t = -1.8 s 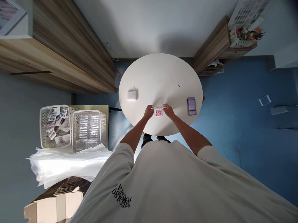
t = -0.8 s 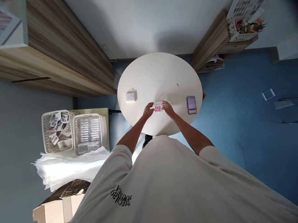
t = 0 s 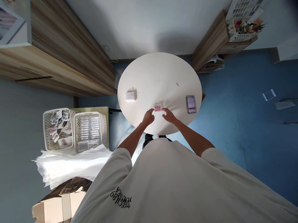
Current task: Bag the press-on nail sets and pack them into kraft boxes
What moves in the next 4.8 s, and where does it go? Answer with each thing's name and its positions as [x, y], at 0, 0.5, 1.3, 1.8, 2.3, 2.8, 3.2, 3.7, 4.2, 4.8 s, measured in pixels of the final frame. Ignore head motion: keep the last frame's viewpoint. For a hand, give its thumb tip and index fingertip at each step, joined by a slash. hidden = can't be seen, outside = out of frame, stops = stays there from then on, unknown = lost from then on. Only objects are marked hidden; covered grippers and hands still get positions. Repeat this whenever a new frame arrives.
white foam wrapping bag: [73, 164] [73, 164] [73, 164] [73, 164] [73, 164] [72, 165] [78, 160] [79, 159] [90, 147] [131, 120]
left hand: [153, 117]/[155, 109] [153, 122]/[158, 113] [143, 125]/[143, 115] [116, 149]/[114, 139] [87, 177]/[86, 167] [89, 175]/[89, 166] [92, 172]/[90, 162] [91, 171]/[93, 161] [81, 169]/[82, 157] [131, 128]/[134, 117]
right hand: [163, 115]/[160, 109] [164, 121]/[160, 116] [154, 118]/[148, 116] [127, 138]/[121, 137] [102, 164]/[101, 163] [91, 164]/[92, 164] [96, 152]/[98, 152] [93, 160]/[94, 155] [96, 159]/[95, 154] [143, 119]/[144, 121]

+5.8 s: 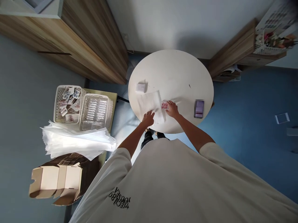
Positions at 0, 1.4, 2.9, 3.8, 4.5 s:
clear case of pink press-on nails: [165, 105] [157, 114] [159, 109] [160, 109] [162, 112]
white foam wrapping bag: [151, 107] [159, 105] [160, 104] stops
left hand: [152, 120]/[155, 114] [152, 116]/[155, 109] [148, 103]/[151, 99] [155, 116]/[160, 110] [155, 115]/[161, 111]
right hand: [167, 110]/[166, 103] [160, 117]/[157, 113] [163, 110]/[161, 110] [164, 107]/[164, 107] [166, 109]/[165, 109]

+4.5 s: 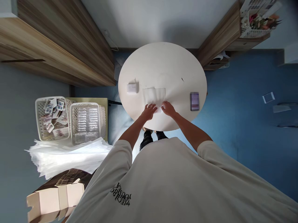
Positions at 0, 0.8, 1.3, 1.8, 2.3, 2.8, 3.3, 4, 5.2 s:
left hand: [152, 115]/[157, 109] [150, 115]/[157, 107] [150, 115]/[154, 107] [152, 110]/[153, 106] [148, 107]/[148, 105] [153, 110]/[156, 100] [154, 115]/[157, 104] [156, 113]/[161, 105] [150, 112]/[147, 110]
right hand: [162, 107]/[161, 106] [159, 113]/[156, 109] [159, 114]/[155, 108] [157, 109]/[156, 108] [158, 106]/[159, 105] [162, 105]/[161, 102] [165, 106]/[165, 101] [164, 110]/[167, 110] [157, 117]/[154, 110]

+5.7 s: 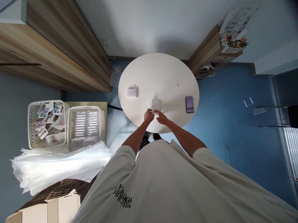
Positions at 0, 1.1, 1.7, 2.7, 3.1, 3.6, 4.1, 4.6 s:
white foam wrapping bag: [156, 107] [156, 105] [157, 107] [155, 104] [155, 101] [153, 99] [143, 93] [143, 92]
left hand: [153, 115]/[153, 111] [152, 118]/[153, 110] [152, 118]/[155, 109] [152, 108]/[152, 105] [149, 110]/[150, 104] [144, 112]/[145, 105] [136, 116]/[138, 106] [136, 116]/[138, 106]
right hand: [158, 119]/[154, 112] [158, 116]/[154, 111] [158, 118]/[154, 113] [157, 107]/[156, 104] [156, 103]/[158, 101] [154, 105]/[154, 102] [145, 98]/[145, 95] [147, 100]/[148, 95]

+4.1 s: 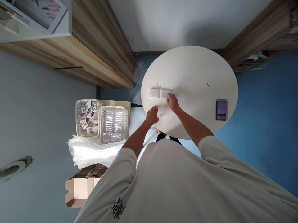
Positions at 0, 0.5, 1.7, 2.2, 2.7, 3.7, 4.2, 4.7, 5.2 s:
kraft cardboard box blank: [83, 190] [83, 190] [83, 190] [83, 190] [83, 190] [85, 190] [72, 199] [113, 155] [189, 124]
left hand: [157, 118]/[159, 107] [157, 117]/[159, 107] [160, 145]/[160, 135] [137, 168]/[137, 161] [110, 189]/[107, 185] [100, 205]/[98, 194] [88, 222]/[75, 215] [131, 181]/[122, 169] [187, 142]/[183, 130]
right hand: [167, 99]/[167, 96] [170, 101]/[170, 96] [172, 138]/[169, 131] [144, 157]/[138, 154] [115, 182]/[111, 181] [103, 189]/[99, 186] [84, 203]/[71, 204] [137, 165]/[124, 157] [198, 137]/[198, 124]

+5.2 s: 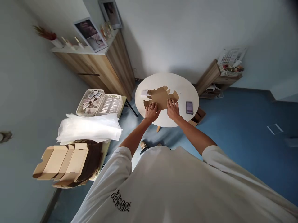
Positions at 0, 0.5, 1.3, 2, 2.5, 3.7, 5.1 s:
kraft cardboard box blank: [161, 99] [167, 103] [162, 103] stops
left hand: [159, 111]/[157, 105] [164, 114]/[163, 109] [158, 116]/[161, 110] [159, 113]/[160, 110] [159, 113]/[160, 110] [152, 109]/[153, 104] [157, 109]/[157, 105]
right hand: [167, 108]/[166, 100] [171, 114]/[171, 107] [165, 110]/[164, 108] [164, 100]/[163, 98] [162, 104]/[163, 100] [161, 114]/[162, 103] [161, 115]/[162, 104]

